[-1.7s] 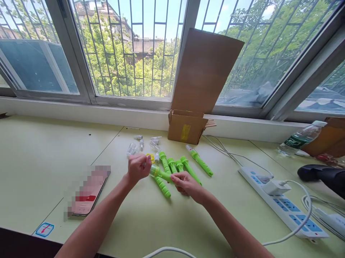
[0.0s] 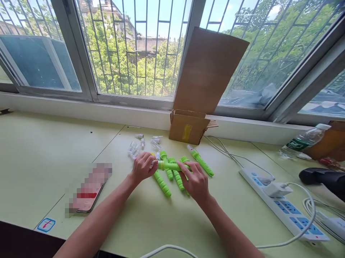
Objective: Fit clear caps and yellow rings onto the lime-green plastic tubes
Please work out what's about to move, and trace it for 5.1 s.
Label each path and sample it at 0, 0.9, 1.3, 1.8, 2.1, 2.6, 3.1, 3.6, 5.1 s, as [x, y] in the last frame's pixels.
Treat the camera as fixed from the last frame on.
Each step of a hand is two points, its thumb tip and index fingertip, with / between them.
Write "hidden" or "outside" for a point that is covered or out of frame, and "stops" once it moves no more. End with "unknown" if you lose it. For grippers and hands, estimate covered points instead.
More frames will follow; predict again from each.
lime-green tube with clear cap: [171, 166] [195, 157] [195, 161] [193, 162] [197, 168] stops
left hand: [156, 161]/[155, 163] [164, 165]/[163, 168] [165, 167]/[162, 171] [168, 171]/[165, 173] [169, 172]/[165, 174] [175, 180]/[174, 169] [170, 174]/[174, 163] [171, 175]/[174, 160] [150, 150]/[162, 157]
right hand: [182, 170]/[178, 163] [198, 164]/[197, 167] [197, 165]/[197, 168] [199, 166]/[200, 166] [195, 163]/[195, 159] [175, 173]/[174, 158] [172, 176]/[171, 164] stops

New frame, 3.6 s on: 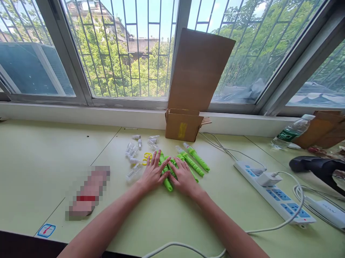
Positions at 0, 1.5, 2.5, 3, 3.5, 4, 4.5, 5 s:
left hand: [169, 172]/[171, 158] [146, 150]/[158, 156] [168, 170]/[166, 169] [169, 172]/[167, 162] [170, 172]/[167, 163] [169, 172]/[167, 163] [169, 172]/[167, 163] [167, 168]/[163, 161]

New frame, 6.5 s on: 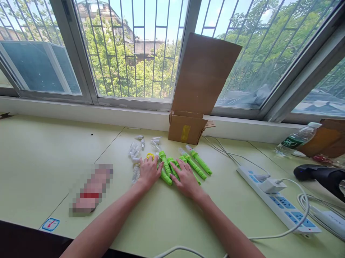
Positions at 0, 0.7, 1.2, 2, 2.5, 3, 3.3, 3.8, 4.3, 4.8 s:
left hand: [162, 163]/[158, 158] [163, 163]/[158, 159] [161, 160]/[160, 154] [160, 160]/[162, 159] [159, 160]/[162, 161] [160, 159]/[161, 161] [160, 160]/[161, 162] [164, 161]/[160, 164] [165, 162]/[160, 166] [163, 162]/[162, 158]

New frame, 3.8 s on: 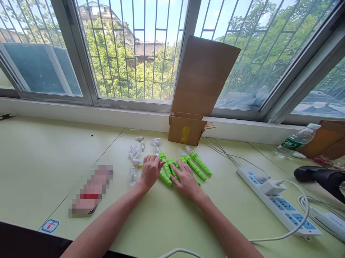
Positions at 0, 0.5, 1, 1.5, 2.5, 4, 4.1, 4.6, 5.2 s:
lime-green plastic tube: hidden hidden [184, 163] [186, 168] [181, 164] [180, 166] [179, 166] [177, 169] [175, 168]
left hand: [164, 162]/[160, 165] [165, 163]/[160, 167] [162, 163]/[162, 159] [162, 162]/[162, 159] [161, 163]/[161, 156] [161, 162]/[162, 160] stops
right hand: [172, 176]/[170, 165] [173, 175]/[172, 164] [186, 167]/[185, 162] [187, 170]/[186, 166] [182, 168]/[180, 160] [181, 170]/[178, 161] [180, 170]/[178, 161] [178, 172]/[174, 163] [177, 173]/[173, 164]

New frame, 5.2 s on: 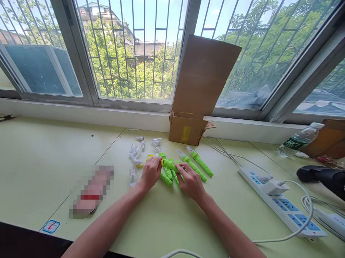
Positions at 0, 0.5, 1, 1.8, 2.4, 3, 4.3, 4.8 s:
yellow plastic ring: [163, 163] [165, 159] [165, 160] [166, 162] [168, 163] [171, 165] stops
left hand: [162, 163]/[164, 161] [166, 167]/[167, 155] [166, 166]/[167, 156] [167, 167]/[169, 158] [168, 169]/[170, 159] [171, 172]/[174, 163] [172, 171]/[168, 171] [171, 171]/[171, 171]

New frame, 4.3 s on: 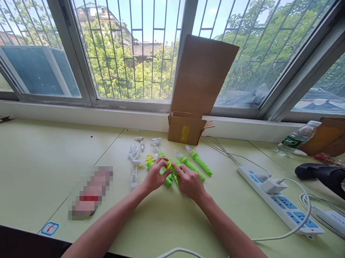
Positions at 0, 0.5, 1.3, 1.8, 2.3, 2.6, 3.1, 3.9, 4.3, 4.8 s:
lime-green plastic tube: [177, 172] [176, 171] [179, 171] [180, 172] [180, 173] [180, 174] [179, 177] [183, 182] [182, 182] [176, 174]
left hand: [171, 171]/[167, 171] [170, 171]/[169, 171] [171, 170]/[171, 168] [171, 170]/[171, 168] [171, 171]/[170, 169] [171, 171]/[169, 169] [171, 171]/[169, 168] [172, 169]/[169, 167] [171, 169]/[170, 166] [164, 165]/[165, 165]
right hand: [179, 173]/[172, 163] [179, 173]/[171, 162] [179, 172]/[176, 159] [179, 173]/[176, 159] [176, 175]/[175, 160] [175, 175]/[174, 160] [173, 174]/[172, 160] [176, 173]/[170, 166] [176, 173]/[170, 167] [170, 173]/[168, 169]

